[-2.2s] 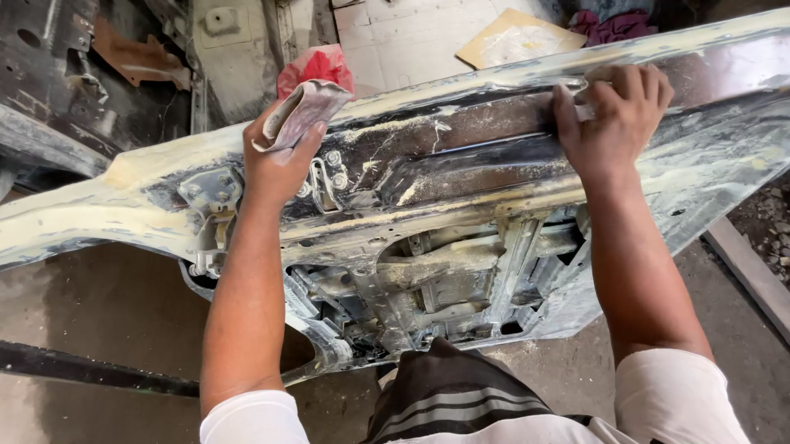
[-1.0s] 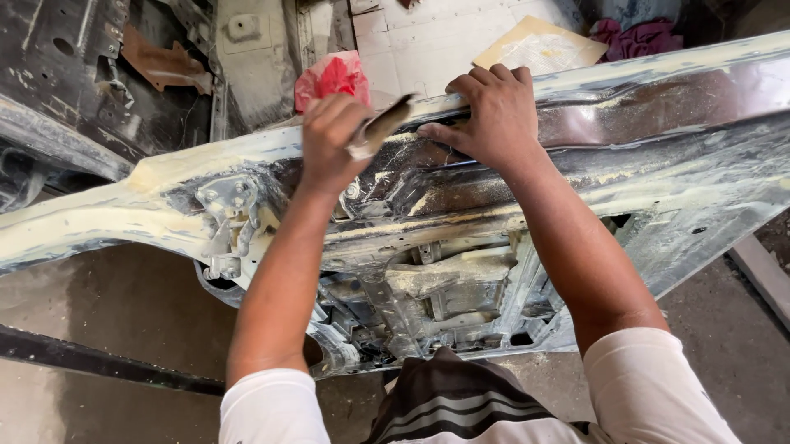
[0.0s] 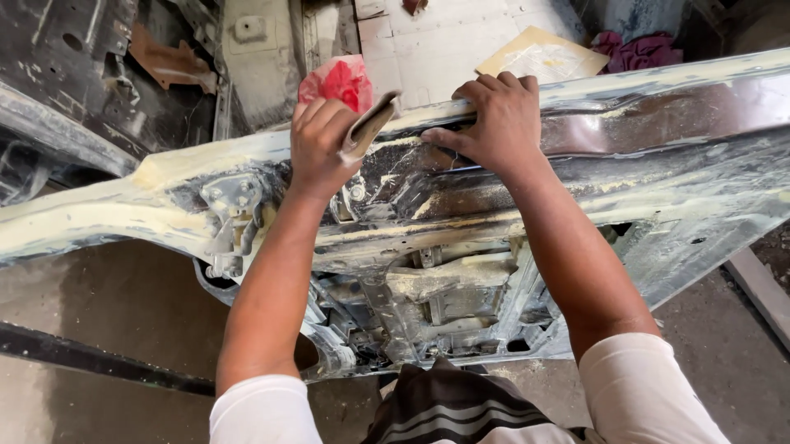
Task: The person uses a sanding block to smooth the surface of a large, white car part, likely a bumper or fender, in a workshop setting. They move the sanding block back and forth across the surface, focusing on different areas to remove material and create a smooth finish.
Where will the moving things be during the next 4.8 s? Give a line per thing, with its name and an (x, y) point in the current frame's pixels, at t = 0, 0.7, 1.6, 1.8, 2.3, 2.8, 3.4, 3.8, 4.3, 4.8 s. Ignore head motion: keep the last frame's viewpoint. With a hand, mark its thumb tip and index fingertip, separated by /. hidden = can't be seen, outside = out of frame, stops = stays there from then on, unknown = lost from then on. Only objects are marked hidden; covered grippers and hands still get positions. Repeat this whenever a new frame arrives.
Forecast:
folded reddish sandpaper: (369, 126) (374, 129) (414, 128) (385, 133) (422, 125) (370, 136) (264, 157) (405, 181) (407, 163) (426, 154)
left hand: (393, 116)/(366, 129) (395, 118)/(369, 127) (407, 117)/(386, 120) (398, 121)/(377, 126) (416, 124)/(391, 122) (389, 130)/(367, 130) (281, 136)/(267, 141) (381, 164)/(388, 147) (371, 149)/(382, 128) (391, 143)/(401, 127)
right hand: (425, 142)/(465, 100) (424, 142)/(462, 99) (433, 142)/(463, 97) (424, 144)/(464, 101) (437, 141)/(467, 93) (427, 145)/(465, 100) (426, 141)/(460, 94) (422, 175)/(408, 156) (424, 150)/(411, 136) (447, 136)/(458, 90)

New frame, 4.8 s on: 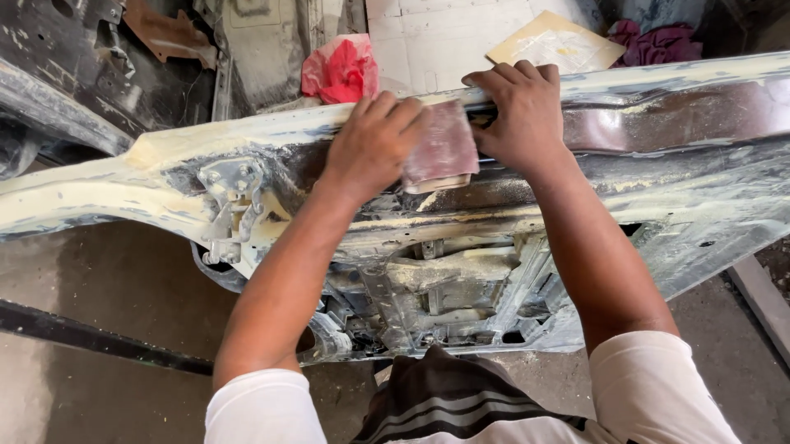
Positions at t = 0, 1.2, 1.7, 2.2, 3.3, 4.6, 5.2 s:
folded reddish sandpaper: (437, 147) (430, 153) (396, 158) (420, 149) (480, 136) (480, 136) (393, 144)
left hand: (401, 134)/(412, 118) (397, 135)/(415, 119) (370, 139)/(386, 122) (392, 135)/(402, 117) (446, 125)/(469, 108) (451, 123)/(478, 113) (384, 149)/(404, 117)
right hand: (459, 129)/(473, 80) (457, 139)/(475, 86) (451, 152)/(475, 85) (481, 152)/(513, 76) (502, 156)/(532, 78) (506, 145)/(531, 73) (500, 153)/(531, 73)

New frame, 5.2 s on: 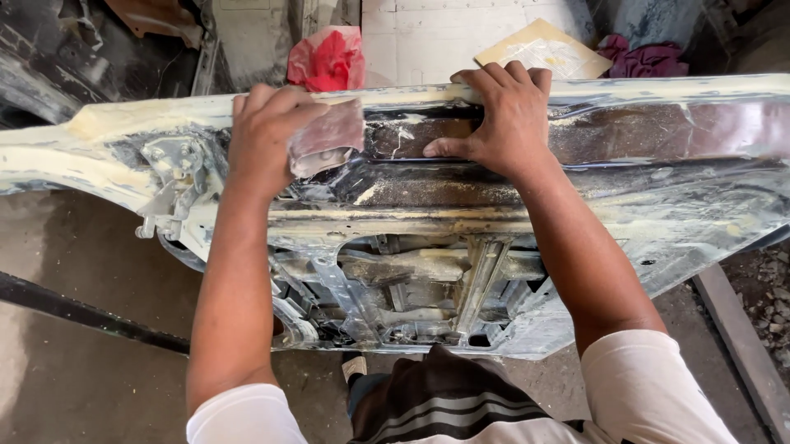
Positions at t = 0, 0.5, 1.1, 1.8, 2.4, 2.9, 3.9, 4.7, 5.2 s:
folded reddish sandpaper: (327, 137) (301, 150) (171, 156) (144, 143) (164, 138) (194, 129) (269, 110) (185, 96) (238, 94)
left hand: (320, 141)/(337, 111) (277, 145)/(288, 123) (184, 151)/(179, 128) (166, 140)/(160, 126) (192, 138)/(187, 121) (220, 132)/(212, 110) (294, 120)/(286, 98) (209, 103)/(191, 81) (247, 99)/(245, 95)
right hand: (431, 155)/(462, 78) (421, 149)/(453, 76) (263, 184)/(272, 116) (203, 214)/(211, 143) (249, 196)/(267, 133) (486, 140)/(544, 108) (421, 134)/(441, 93) (504, 104)/(536, 65) (304, 122)/(334, 82)

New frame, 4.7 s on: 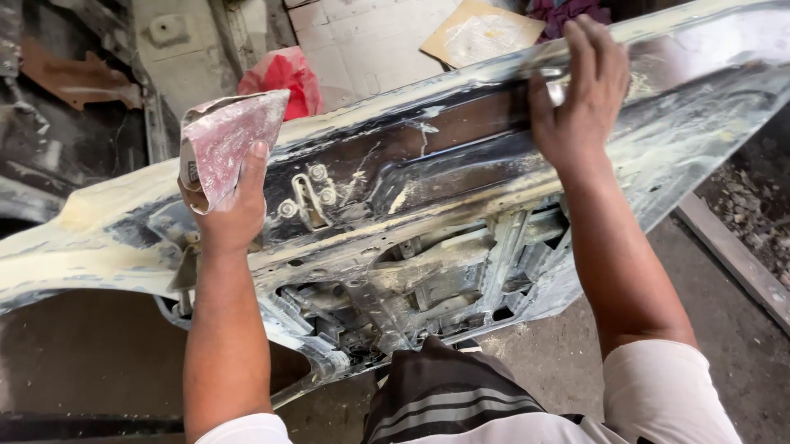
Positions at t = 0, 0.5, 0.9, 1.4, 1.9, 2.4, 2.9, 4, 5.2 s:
folded reddish sandpaper: (230, 146) (272, 131) (297, 96) (323, 82) (321, 81) (270, 98) (303, 87) (228, 123) (257, 162)
left hand: (256, 146)/(231, 128) (283, 134)/(279, 130) (301, 112)/(300, 102) (329, 109)/(310, 96) (321, 113)/(290, 76) (285, 123)/(266, 101) (312, 115)/(290, 100) (236, 141)/(197, 119) (281, 145)/(256, 147)
right hand: (542, 76)/(572, 31) (343, 143)/(363, 96) (342, 141)/(379, 94) (350, 142)/(387, 98) (349, 142)/(386, 100) (347, 141)/(387, 101) (348, 142)/(386, 102) (350, 141)/(386, 100) (354, 143)/(387, 102)

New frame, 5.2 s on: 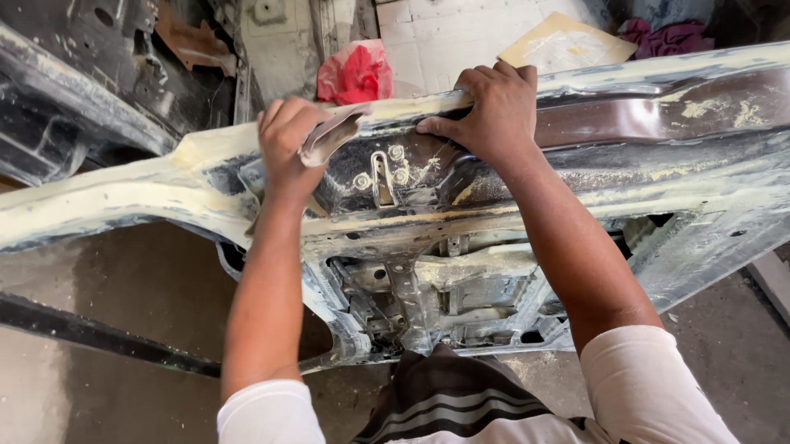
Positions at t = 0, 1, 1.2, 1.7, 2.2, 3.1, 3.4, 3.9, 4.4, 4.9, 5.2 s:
folded reddish sandpaper: (331, 136) (413, 135) (347, 146) (378, 126) (401, 102) (333, 133) (397, 142) (348, 145) (350, 142) (387, 137) (353, 145)
left hand: (357, 123)/(331, 122) (399, 123)/(394, 114) (372, 131)/(348, 122) (399, 120)/(369, 116) (391, 95)/(383, 103) (363, 122)/(336, 120) (374, 129)/(372, 122) (346, 128)/(348, 122) (343, 129)/(344, 121) (363, 118)/(369, 110) (340, 126)/(343, 121)

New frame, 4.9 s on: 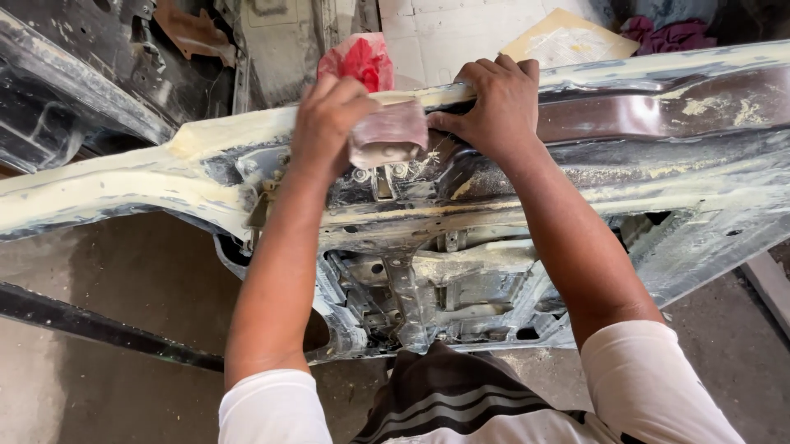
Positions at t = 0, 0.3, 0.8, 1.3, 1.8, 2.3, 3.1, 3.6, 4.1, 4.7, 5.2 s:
folded reddish sandpaper: (388, 133) (353, 141) (375, 134) (367, 136) (355, 141) (380, 138) (382, 139) (385, 134) (378, 132) (248, 178) (242, 187)
left hand: (364, 114)/(370, 106) (340, 122)/(344, 116) (351, 116)/(355, 110) (347, 120)/(352, 115) (350, 123)/(352, 118) (357, 116)/(362, 114) (358, 110)/(367, 112) (355, 113)/(361, 109) (343, 111)/(349, 112) (264, 173)/(254, 161) (256, 180)/(241, 164)
right hand: (428, 126)/(463, 88) (425, 127)/(465, 87) (424, 125)/(464, 86) (429, 125)/(464, 86) (426, 128)/(463, 86) (428, 128)/(465, 85) (436, 132)/(455, 74) (429, 136)/(457, 76) (440, 131)/(462, 84) (414, 113)/(424, 91) (347, 170)/(345, 146)

